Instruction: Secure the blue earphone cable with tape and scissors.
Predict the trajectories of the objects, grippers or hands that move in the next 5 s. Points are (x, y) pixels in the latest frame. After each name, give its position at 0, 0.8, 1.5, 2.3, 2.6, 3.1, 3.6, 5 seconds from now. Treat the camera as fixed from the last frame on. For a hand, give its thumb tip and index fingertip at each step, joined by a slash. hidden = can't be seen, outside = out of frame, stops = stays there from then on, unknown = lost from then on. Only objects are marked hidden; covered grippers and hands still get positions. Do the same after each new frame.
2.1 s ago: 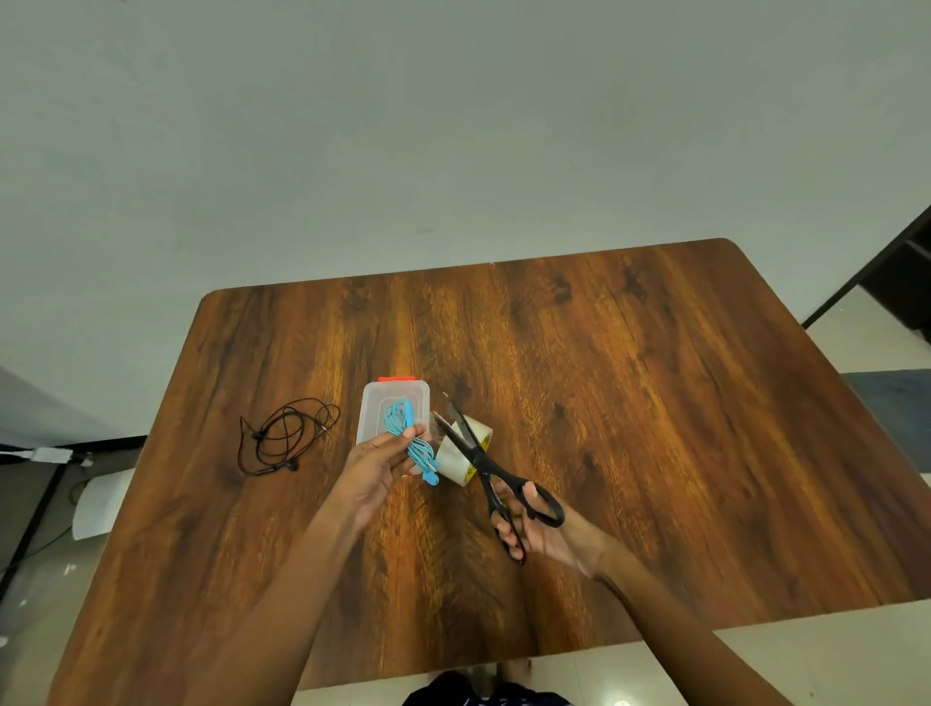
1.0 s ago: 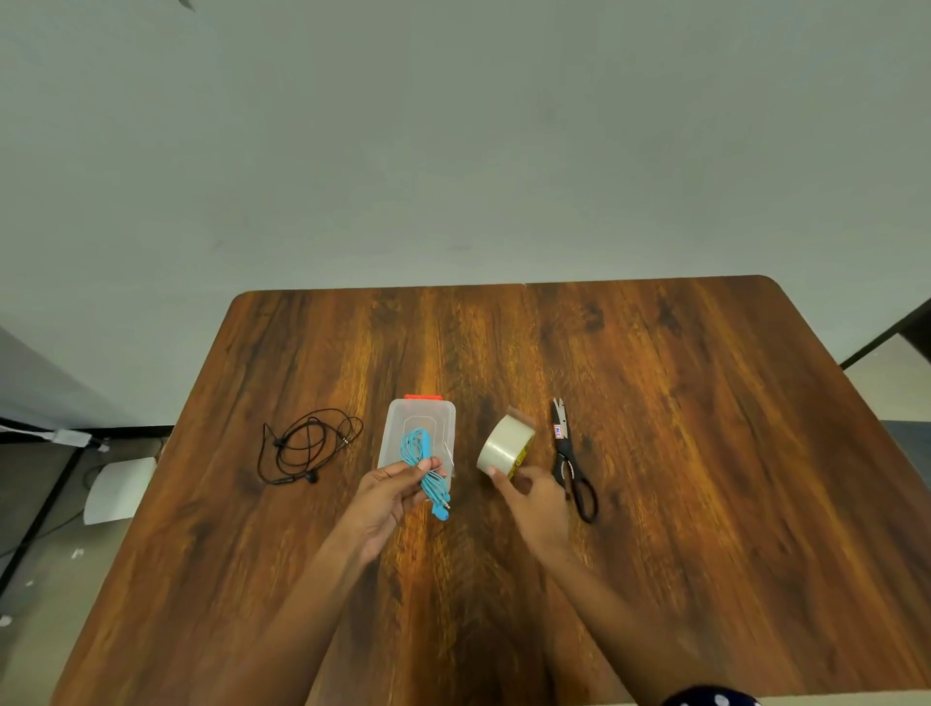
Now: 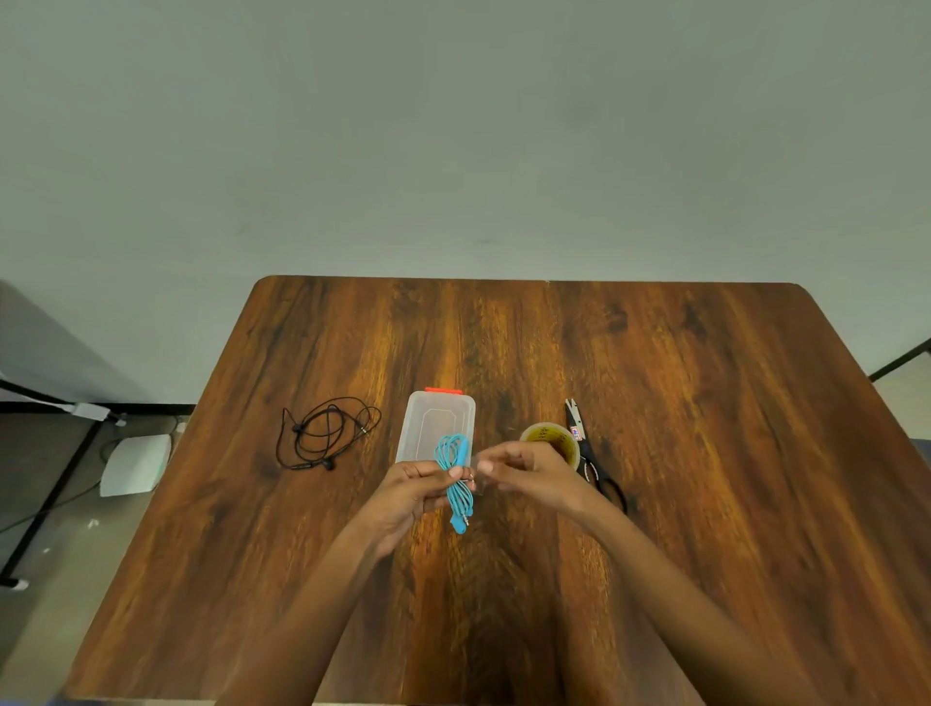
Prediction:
blue earphones: (457, 479) (447, 460) (458, 464) (455, 459) (457, 460) (470, 470) (463, 462) (457, 444)
left hand: (459, 474)/(472, 470) (450, 450)/(455, 447) (460, 456)/(463, 453) (470, 460)/(477, 456) (470, 458)/(478, 451) (479, 468)/(483, 458) (474, 467)/(481, 457) (467, 449)/(479, 440)
right hand: (481, 464)/(472, 464) (485, 446)/(476, 442) (471, 463)/(479, 449) (465, 475)/(474, 457) (469, 473)/(477, 458) (481, 480)/(491, 464) (474, 473)/(487, 460) (473, 467)/(474, 452)

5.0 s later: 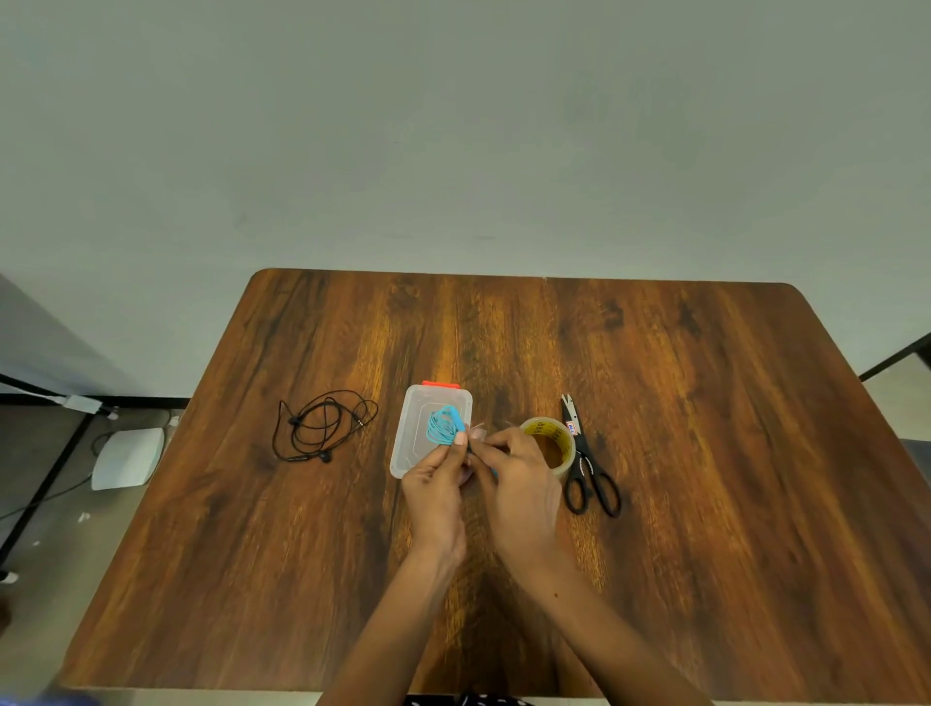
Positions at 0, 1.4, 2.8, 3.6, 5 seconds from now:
blue earphones: (455, 435) (466, 428) (488, 426) (488, 431) (467, 428)
right hand: (471, 458)/(472, 443) (475, 440)/(473, 432) (493, 430)/(478, 425) (492, 433)/(489, 418) (464, 459)/(475, 438)

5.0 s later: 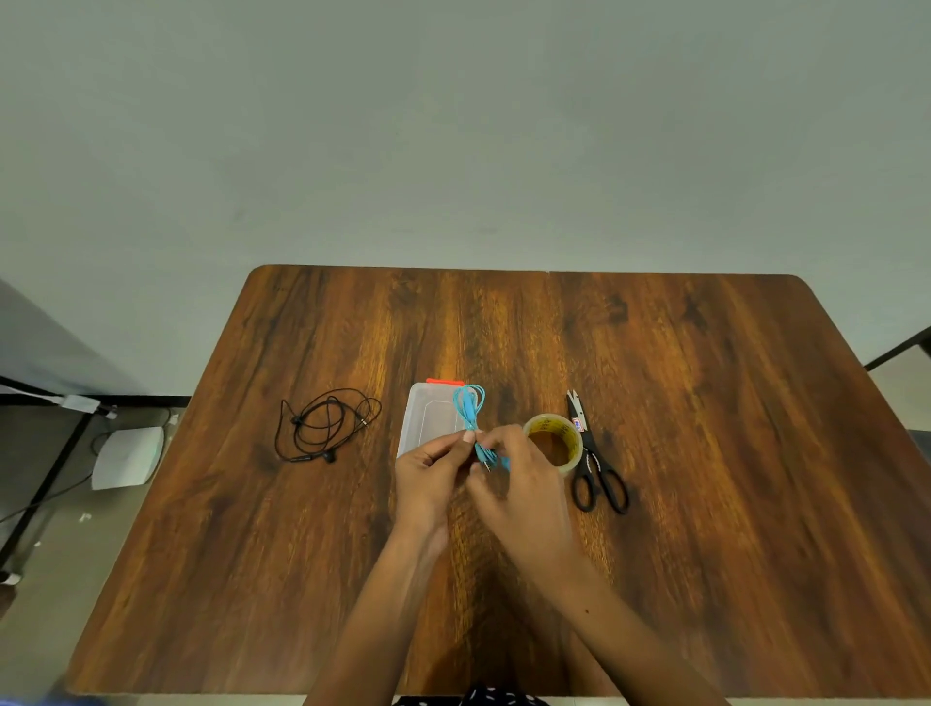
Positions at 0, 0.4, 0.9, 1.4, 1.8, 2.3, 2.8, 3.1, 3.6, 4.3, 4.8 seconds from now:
blue earphones: (476, 429) (488, 438) (500, 441) (499, 450) (505, 444) (504, 450) (504, 463) (508, 472) (500, 463) (302, 515) (249, 527)
left hand: (473, 438)/(481, 431) (479, 444)/(480, 427) (489, 439)/(485, 408) (488, 446)/(460, 412) (495, 453)/(499, 448) (498, 461)/(503, 455) (501, 469)/(506, 467) (504, 476)/(514, 479) (461, 463)/(466, 457) (264, 479)/(273, 472) (230, 461)/(236, 455)
right hand: (474, 461)/(484, 439) (488, 440)/(487, 427) (496, 442)/(489, 436) (501, 446)/(484, 443) (508, 444)/(502, 436) (506, 448)/(504, 433) (513, 466)/(498, 448) (509, 471)/(497, 455) (488, 470)/(502, 456) (297, 521)/(307, 511) (316, 495)/(318, 490)

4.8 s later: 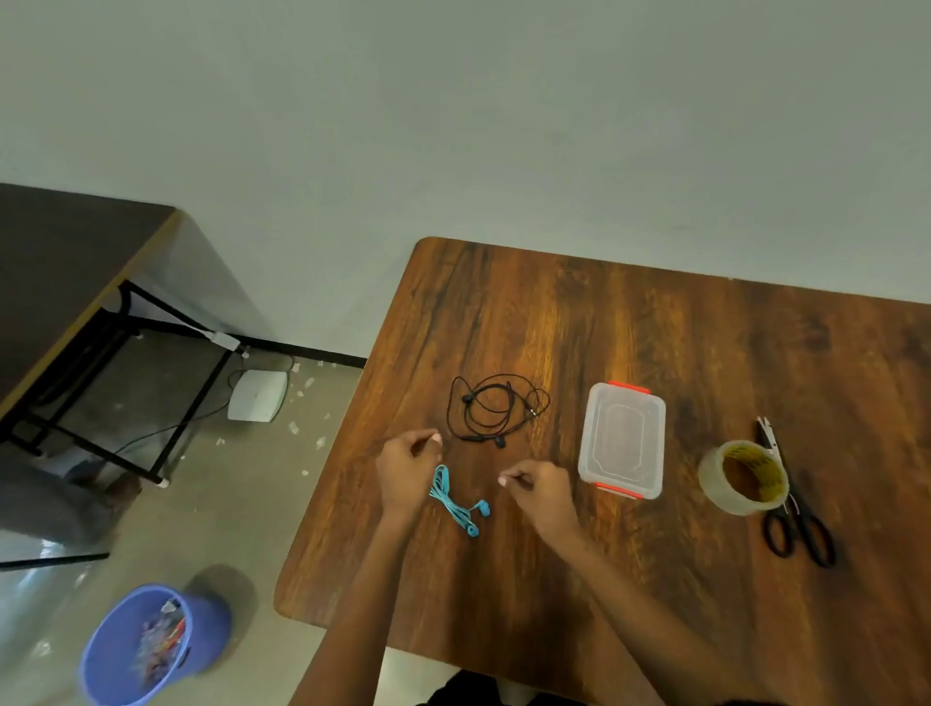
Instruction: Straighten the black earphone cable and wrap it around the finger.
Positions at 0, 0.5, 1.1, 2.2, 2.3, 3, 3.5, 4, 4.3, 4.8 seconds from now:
black earphones: (496, 409) (495, 408) (564, 433) (620, 502) (632, 512) (688, 555) (684, 565) (699, 572) (700, 579) (713, 588)
left hand: (436, 435)/(436, 429) (505, 446)/(505, 411) (551, 429)/(552, 432) (597, 480)/(608, 481) (609, 484)/(615, 495) (649, 475)/(653, 471) (647, 484)/(653, 473) (637, 484)/(642, 476) (628, 486)/(637, 478) (694, 503)/(700, 477)
right hand: (501, 482)/(501, 476) (546, 503)/(543, 499) (584, 482)/(586, 458) (690, 467)/(672, 461) (687, 474)/(669, 457) (712, 481)/(700, 458) (681, 492)/(669, 468) (710, 503)/(704, 494) (741, 515)/(738, 512) (693, 496)/(688, 489)

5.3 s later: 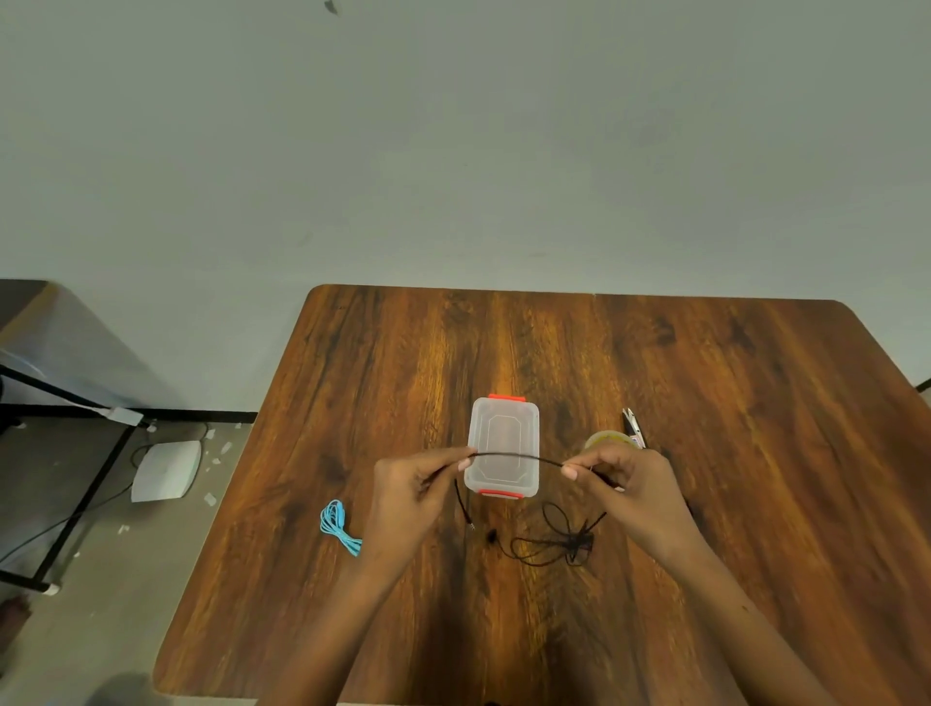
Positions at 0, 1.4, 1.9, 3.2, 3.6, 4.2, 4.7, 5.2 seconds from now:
black earphones: (548, 530) (543, 523) (552, 504) (535, 499) (530, 499) (520, 472) (535, 500) (518, 472)
left hand: (464, 461)/(472, 438) (522, 491)/(526, 456) (458, 473)/(470, 455) (470, 469)/(482, 450) (463, 487)/(484, 445) (460, 470)/(474, 450) (520, 488)/(526, 458) (451, 472)/(468, 456)
right hand: (565, 471)/(563, 473) (528, 479)/(526, 479) (554, 487)/(552, 485) (547, 480)/(544, 477) (548, 476)/(547, 477) (577, 484)/(573, 480) (534, 478)/(531, 480) (571, 486)/(570, 485)

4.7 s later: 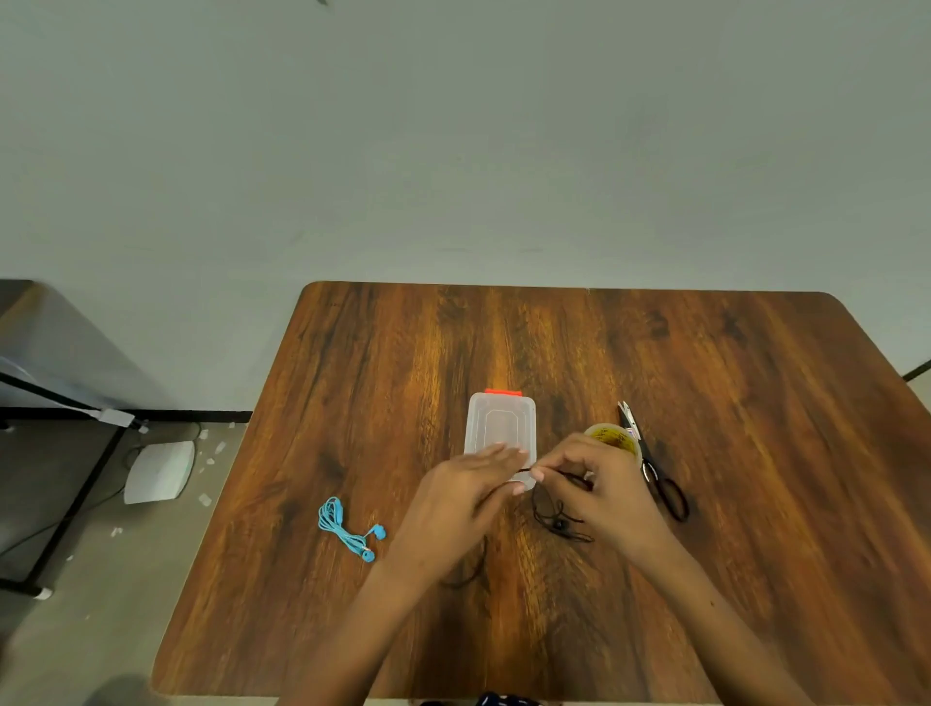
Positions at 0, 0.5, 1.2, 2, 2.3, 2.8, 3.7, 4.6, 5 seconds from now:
black earphones: (535, 493) (518, 466) (528, 477) (537, 476) (526, 465) (536, 466) (525, 464) stops
left hand: (520, 482)/(525, 452) (450, 467)/(468, 451) (501, 481)/(520, 469) (532, 482)/(544, 457) (475, 464)/(485, 443) (525, 481)/(527, 436) (483, 461)/(499, 443) (506, 467)/(524, 453) (480, 458)/(496, 442)
right hand: (534, 472)/(531, 474) (571, 479)/(570, 478) (537, 486)/(532, 480) (533, 481)/(529, 479) (579, 479)/(577, 475) (567, 468)/(567, 470) (587, 493)/(583, 489) (562, 473)/(550, 478) (588, 470)/(578, 488)

